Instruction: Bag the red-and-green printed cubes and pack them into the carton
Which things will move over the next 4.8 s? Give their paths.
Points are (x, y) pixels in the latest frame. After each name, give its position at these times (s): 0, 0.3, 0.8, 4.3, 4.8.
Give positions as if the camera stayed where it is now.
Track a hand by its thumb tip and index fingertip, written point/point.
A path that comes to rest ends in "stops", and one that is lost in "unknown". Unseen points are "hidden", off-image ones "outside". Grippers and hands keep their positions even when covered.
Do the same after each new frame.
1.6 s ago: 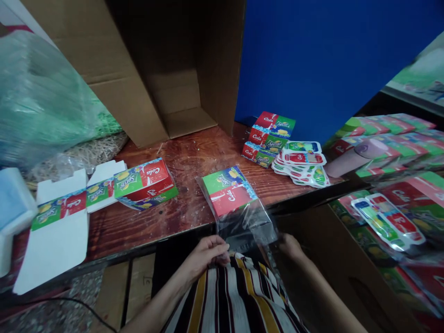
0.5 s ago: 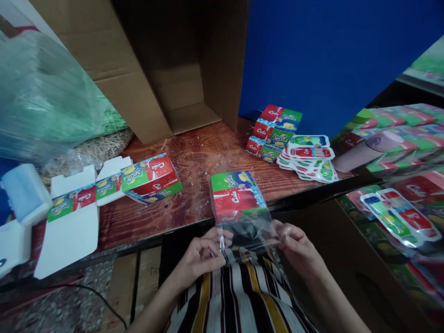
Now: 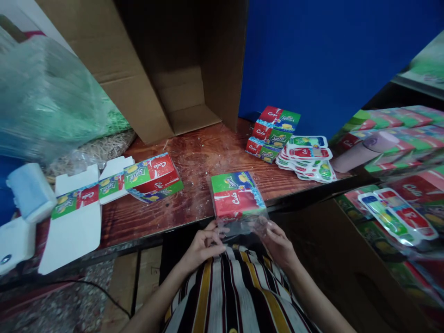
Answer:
red-and-green printed box in clear bag: (237, 197) (237, 186) (230, 158) hidden (257, 181)
left hand: (225, 249)/(222, 251) (218, 211)/(214, 216) (209, 175)/(206, 180) unknown
right hand: (269, 231)/(269, 235) (280, 198)/(277, 201) (259, 173)/(257, 177) unknown

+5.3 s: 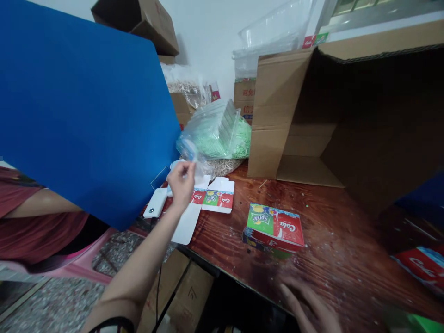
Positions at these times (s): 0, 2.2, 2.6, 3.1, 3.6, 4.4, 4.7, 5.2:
clear plastic bag: (192, 164) (322, 320) (295, 307) (353, 272) (341, 287) (330, 291) (328, 288) (323, 285)
clear plastic bag: hidden (355, 197) (337, 186) stops
left hand: (193, 166)/(195, 170) (261, 266)/(256, 261) (261, 257)/(254, 249) (278, 265)/(259, 237) (298, 278)/(286, 265) (306, 294)/(295, 286) (313, 305)/(300, 302) (301, 295)/(297, 289)
right hand: (283, 290)/(274, 272) (376, 191)/(425, 179) outside/(369, 323) (420, 324)/(399, 321) (376, 325)/(361, 325) (361, 327)/(358, 316) (358, 331)/(347, 308) (356, 320)/(351, 308)

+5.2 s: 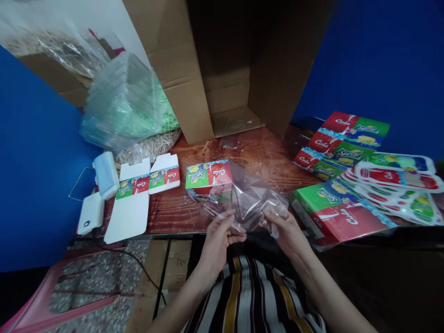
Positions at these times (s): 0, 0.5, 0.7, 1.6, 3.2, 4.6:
clear plastic bag: (248, 201) (246, 205) (246, 204) (237, 207) (209, 177) (214, 178)
left hand: (233, 215)/(235, 213) (230, 217)/(225, 216) (233, 214)/(230, 213) (215, 223)/(215, 214) (186, 175)/(182, 175) (191, 199)/(189, 188)
right hand: (265, 211)/(266, 205) (265, 211)/(266, 205) (264, 217)/(267, 204) (268, 221)/(265, 210) (227, 167)/(237, 154) (235, 193)/(234, 186)

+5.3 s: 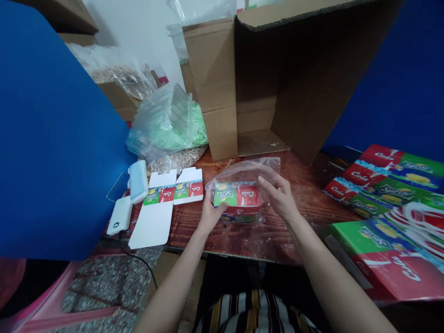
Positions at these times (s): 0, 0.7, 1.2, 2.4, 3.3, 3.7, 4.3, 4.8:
red-and-green printed box: (237, 200) (238, 200) (236, 198) (266, 252) (261, 237) (262, 235) (269, 249) (271, 244)
clear plastic bag: (242, 187) (240, 190) (236, 192) (273, 269) (265, 251) (267, 248) (274, 265) (276, 257)
left hand: (228, 201)/(219, 183) (229, 214)/(217, 186) (232, 205)/(223, 193) (241, 261)/(236, 244) (241, 271)/(235, 270) (241, 264)/(239, 271) (255, 281)/(238, 271) (251, 274)/(247, 283)

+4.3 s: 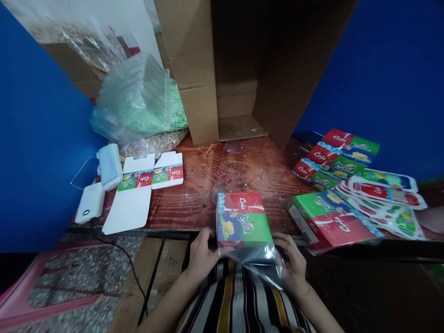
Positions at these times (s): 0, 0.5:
left hand: (230, 248)/(215, 242) (226, 241)/(223, 250)
right hand: (272, 249)/(270, 243) (277, 239)/(272, 237)

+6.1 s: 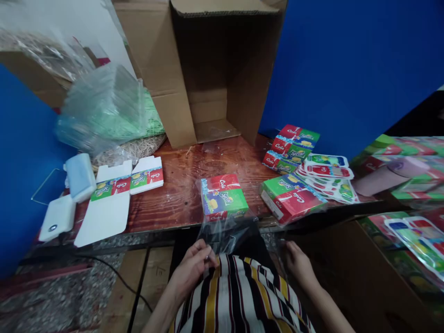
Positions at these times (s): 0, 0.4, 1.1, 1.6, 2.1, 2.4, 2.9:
red-and-green printed box: (224, 197) (224, 197) (224, 198) (225, 202) (226, 205) (226, 204) (220, 180)
clear plastic bag: (227, 212) (226, 211) (225, 211) (227, 216) (228, 217) (228, 218) (221, 186)
left hand: (211, 247)/(204, 254) (211, 247)/(208, 253) (212, 246)/(212, 250) (206, 253)/(203, 258) (208, 253)/(206, 257) (203, 250)/(201, 254) (198, 194)/(197, 201)

